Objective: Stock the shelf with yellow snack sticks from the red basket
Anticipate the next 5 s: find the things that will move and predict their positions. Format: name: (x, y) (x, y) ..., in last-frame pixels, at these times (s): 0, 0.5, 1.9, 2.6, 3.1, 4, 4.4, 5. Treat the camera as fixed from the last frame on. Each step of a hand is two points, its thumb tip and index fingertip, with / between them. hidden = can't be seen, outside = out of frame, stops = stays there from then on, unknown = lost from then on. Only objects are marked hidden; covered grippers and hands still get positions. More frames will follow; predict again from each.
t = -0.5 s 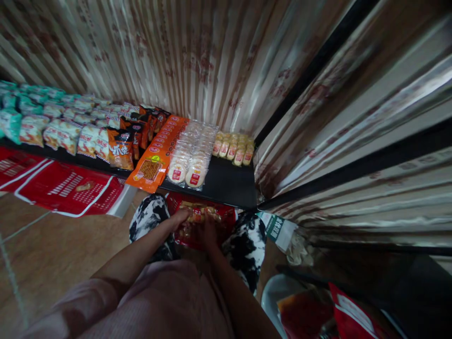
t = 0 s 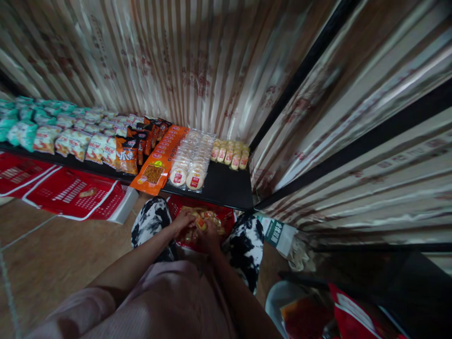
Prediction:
yellow snack stick packet: (201, 222) (201, 224) (217, 204) (224, 188) (225, 180) (228, 165) (228, 163) (230, 160)
left hand: (197, 218)/(196, 215) (197, 220)/(196, 218) (209, 208)/(212, 206) (218, 194)/(220, 191) (222, 185)/(223, 180) (226, 171)/(226, 167) (226, 169)/(226, 166) (227, 169)/(229, 165)
right hand: (201, 229)/(201, 220) (200, 229)/(202, 220) (215, 208)/(218, 205) (227, 196)/(226, 191) (228, 188)/(228, 181) (227, 174)/(230, 167) stops

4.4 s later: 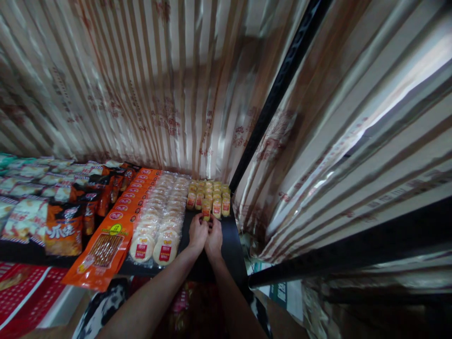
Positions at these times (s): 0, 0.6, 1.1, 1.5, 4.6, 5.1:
left hand: (204, 222)/(204, 215) (205, 221)/(207, 214) (205, 228)/(208, 222) (201, 252)/(206, 246) unknown
right hand: (206, 225)/(209, 215) (208, 226)/(208, 216) (208, 232)/(206, 225) (204, 254)/(202, 243) unknown

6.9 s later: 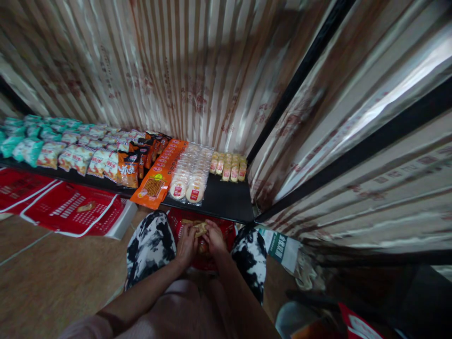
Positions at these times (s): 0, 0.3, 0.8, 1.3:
yellow snack stick packet: (200, 229) (202, 226) (204, 214) (212, 209)
left hand: (195, 237)/(199, 230) (197, 232)/(200, 226) (200, 221)/(202, 215) (209, 213)/(208, 210)
right hand: (205, 225)/(207, 221) (208, 219)/(209, 216) (212, 211)/(214, 208) (216, 213)/(218, 208)

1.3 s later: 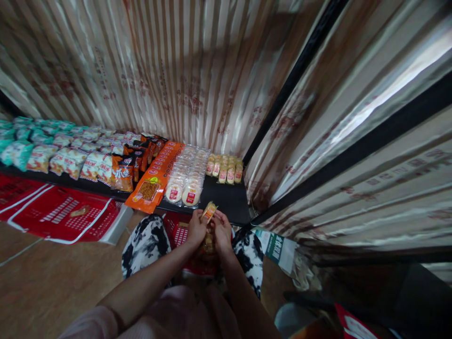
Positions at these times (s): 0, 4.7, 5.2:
yellow snack stick packet: (208, 213) (216, 173) (216, 173)
left hand: (205, 216)/(204, 214) (226, 182)/(228, 178) unknown
right hand: (212, 216)/(214, 211) (220, 186)/(220, 180) unknown

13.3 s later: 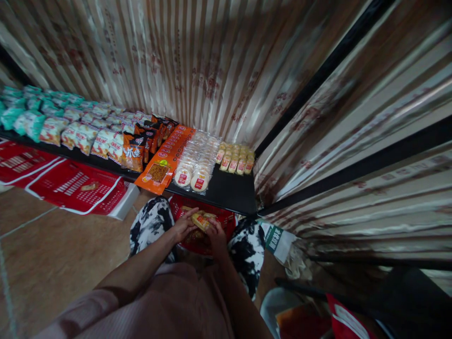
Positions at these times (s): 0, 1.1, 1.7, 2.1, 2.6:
yellow snack stick packet: (201, 222) (208, 222) (211, 220) (216, 212) (224, 203)
left hand: (195, 227)/(197, 209) (205, 229)/(206, 218) (214, 226)/(210, 219) (214, 220)/(214, 213) (219, 210)/(221, 202)
right hand: (206, 227)/(208, 221) (215, 221)/(218, 214) (217, 218)/(220, 213) (217, 218)/(219, 211) (226, 208)/(226, 202)

